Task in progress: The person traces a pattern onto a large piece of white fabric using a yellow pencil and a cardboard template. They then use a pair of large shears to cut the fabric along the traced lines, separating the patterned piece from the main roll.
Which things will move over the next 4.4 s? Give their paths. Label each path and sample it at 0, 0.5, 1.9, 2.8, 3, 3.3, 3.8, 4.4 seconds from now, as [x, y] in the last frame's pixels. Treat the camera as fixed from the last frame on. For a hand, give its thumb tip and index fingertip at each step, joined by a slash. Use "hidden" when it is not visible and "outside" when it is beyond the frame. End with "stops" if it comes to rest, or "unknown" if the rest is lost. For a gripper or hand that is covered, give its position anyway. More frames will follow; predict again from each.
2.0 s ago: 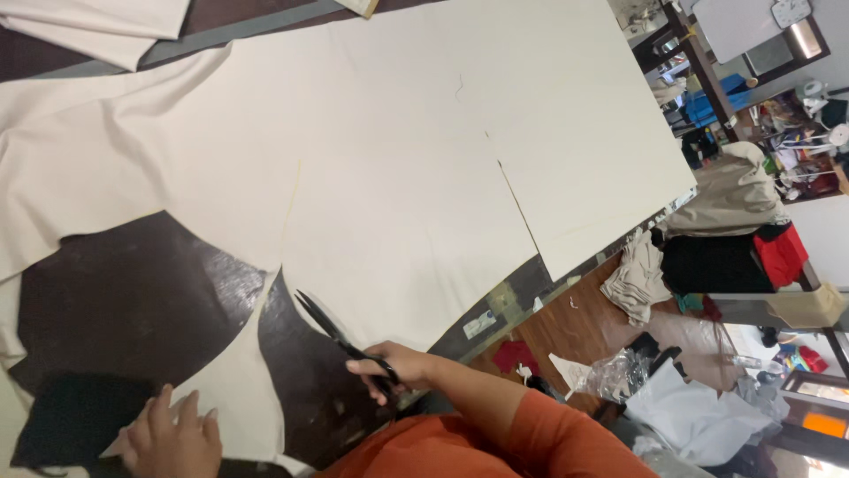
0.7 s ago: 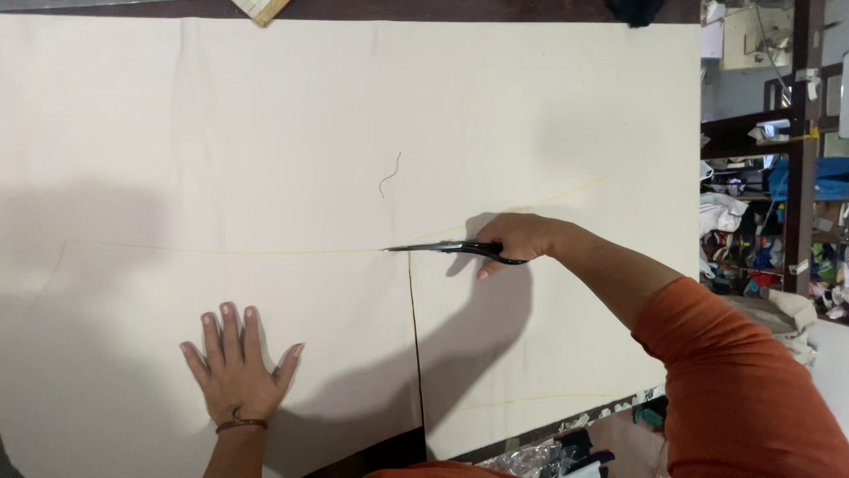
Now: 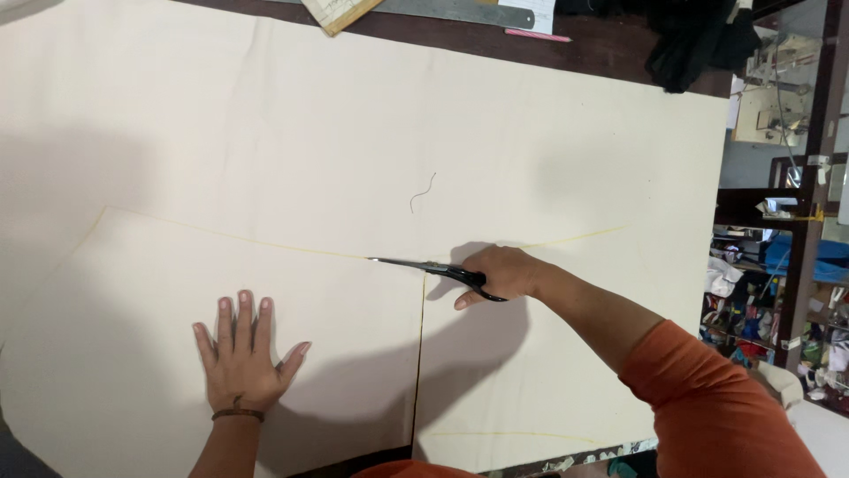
large black shears: [443, 271] [417, 268] [334, 259] [258, 258] [210, 255] [189, 255] [151, 240] [124, 162]
left hand: [305, 345]/[266, 298] [302, 345]/[265, 299] [297, 349]/[260, 302] [286, 350]/[247, 306] [285, 353]/[244, 307] [246, 333]/[234, 297] [181, 284]/[150, 243] [176, 287]/[145, 247]
right hand: [456, 307]/[459, 293] [429, 309]/[418, 297] [348, 299]/[381, 285] [260, 303]/[304, 287] [208, 306]/[262, 291] [191, 300]/[227, 284] [153, 290]/[206, 276] [171, 179]/[168, 148]

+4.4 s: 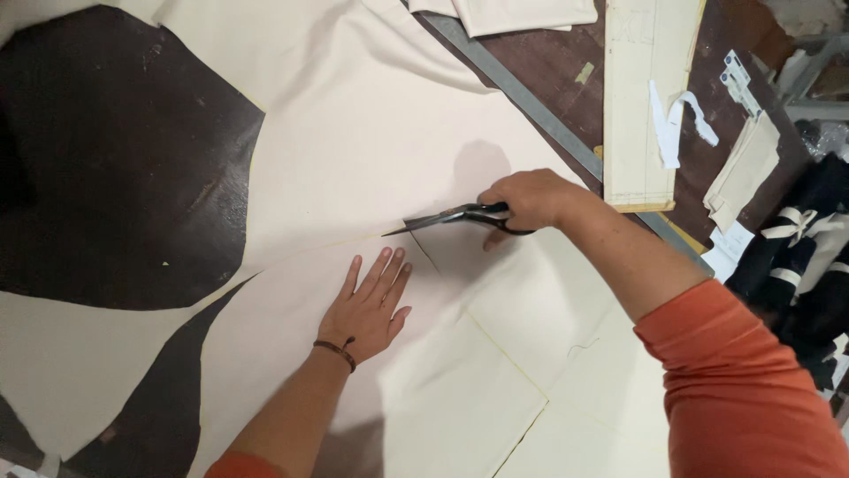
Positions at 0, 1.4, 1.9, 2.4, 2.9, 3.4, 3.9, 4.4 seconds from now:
large black shears: [460, 214] [413, 225] [378, 233] [361, 231] [341, 235] [323, 225] [400, 411] [278, 421]
left hand: [408, 309]/[410, 267] [404, 306]/[407, 264] [403, 306]/[407, 263] [404, 305]/[407, 263] [404, 306]/[408, 265] [407, 306]/[410, 263] [208, 376]/[205, 366] [222, 381]/[213, 380]
right hand: [490, 250]/[496, 226] [441, 258]/[455, 230] [416, 265]/[421, 233] [399, 257]/[405, 226] [386, 255]/[389, 223] [374, 249]/[376, 221] [406, 468]/[414, 446] outside/[294, 466]

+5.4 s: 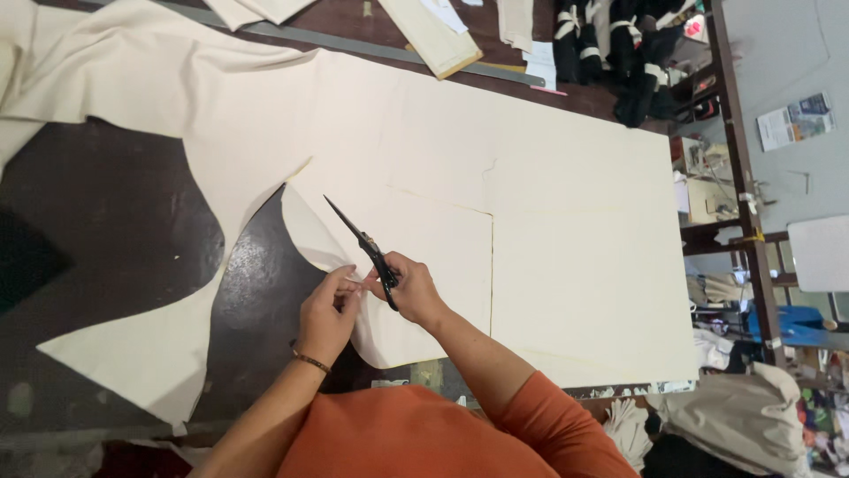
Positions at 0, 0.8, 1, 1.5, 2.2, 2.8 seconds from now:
large black shears: [367, 247] [441, 293] [438, 293] [434, 294] [462, 307] [462, 298]
white fabric pattern piece: [391, 259] [403, 254] [401, 255] [398, 255] [363, 275] [370, 248]
left hand: [354, 294]/[354, 273] [375, 272]/[376, 272] [374, 274]/[374, 274] [371, 277]/[370, 278] [281, 343]/[245, 324] [301, 240]/[303, 228]
right hand: [367, 287]/[371, 276] [453, 333]/[478, 318] [451, 334]/[476, 318] [451, 332]/[474, 321] [465, 336]/[477, 331] [473, 313]/[479, 315]

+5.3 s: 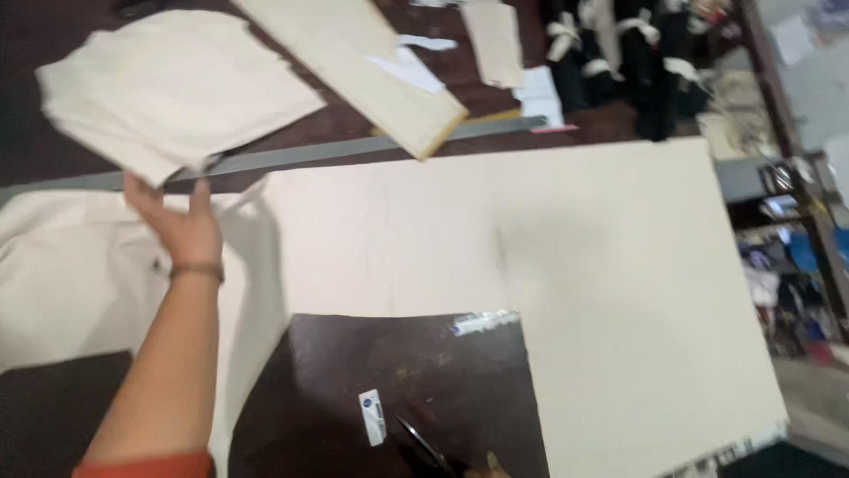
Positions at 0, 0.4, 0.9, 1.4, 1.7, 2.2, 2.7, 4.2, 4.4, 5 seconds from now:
large black shears: [432, 454] outside outside outside outside [735, 472] [743, 462] [733, 426] [757, 419] [772, 394]
left hand: [193, 191]/[125, 180] [419, 395]/[402, 360] outside/[558, 472] outside/[544, 469] outside/[540, 465] [514, 476]/[534, 460] [507, 473]/[524, 458] [502, 476]/[516, 461] [502, 473]/[519, 462] [565, 464]/[574, 444]
right hand: outside outside outside outside outside outside [735, 464]/outside [736, 431]/[718, 436] [755, 420]/[731, 436] [764, 405]/[758, 426]

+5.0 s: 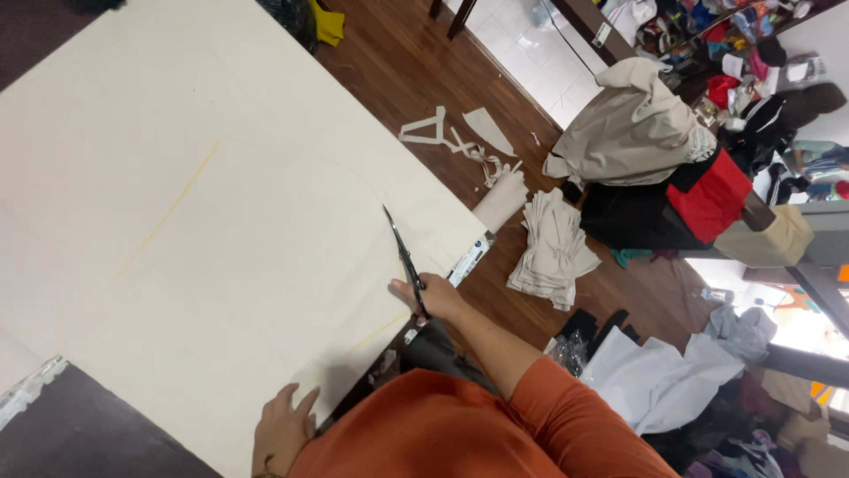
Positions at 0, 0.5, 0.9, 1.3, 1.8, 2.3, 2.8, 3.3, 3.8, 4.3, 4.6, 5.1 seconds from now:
large black shears: [407, 263] [406, 248] [402, 237] [404, 216] [392, 190] [372, 173] [347, 156] [333, 161] [436, 239] [441, 304] [440, 302] [428, 309]
left hand: [305, 426]/[313, 398] [316, 425]/[320, 400] [324, 428]/[321, 401] [327, 419]/[323, 401] [330, 417]/[325, 405] [336, 418]/[328, 406] [340, 419]/[329, 404] [336, 412]/[329, 401] [376, 375]/[366, 358] [396, 370]/[394, 348] [405, 376]/[396, 347] [396, 373]/[388, 354]
right hand: [389, 288]/[409, 306] [390, 269]/[412, 281] [390, 256]/[413, 256] [394, 237]/[415, 238] [392, 214]/[415, 214] [378, 192]/[400, 195] [354, 183]/[380, 172] [342, 182]/[367, 174] [454, 258]/[471, 251] [468, 318]/[472, 298] [463, 320]/[470, 298] [453, 325]/[461, 303]

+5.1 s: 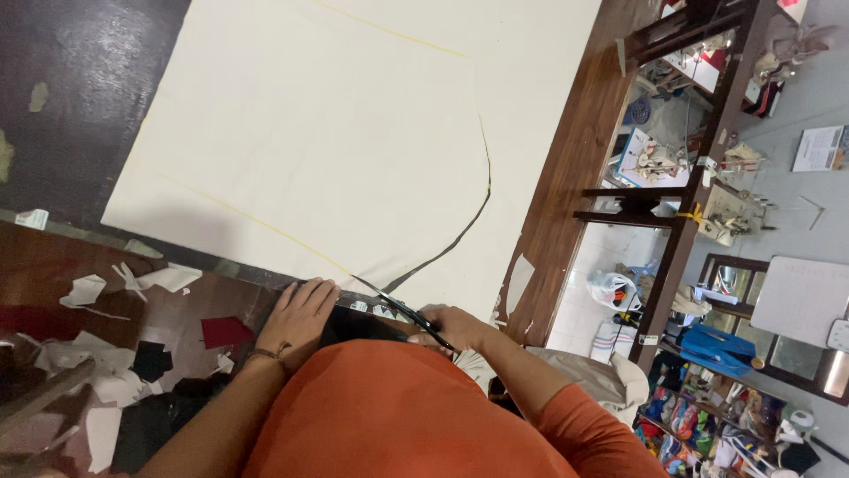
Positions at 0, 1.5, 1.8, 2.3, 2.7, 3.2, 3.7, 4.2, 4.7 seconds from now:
large black shears: [405, 311] [334, 271] [314, 260] [283, 247] [263, 236] [224, 212] [178, 193] [321, 210] [505, 184]
left hand: [324, 309]/[339, 291] [327, 309]/[329, 304] [279, 293]/[286, 272] [276, 287]/[282, 273] [276, 279]/[280, 273] [287, 276]/[283, 276] [267, 261]/[265, 267] [129, 314]/[116, 308] [349, 82]/[308, 36]
right hand: [405, 343]/[423, 339] [330, 310]/[358, 306] [310, 301]/[343, 297] [276, 290]/[318, 286] [258, 275]/[297, 269] [223, 248]/[262, 245] [177, 228]/[221, 225] [317, 243]/[343, 249] [496, 196]/[496, 218]

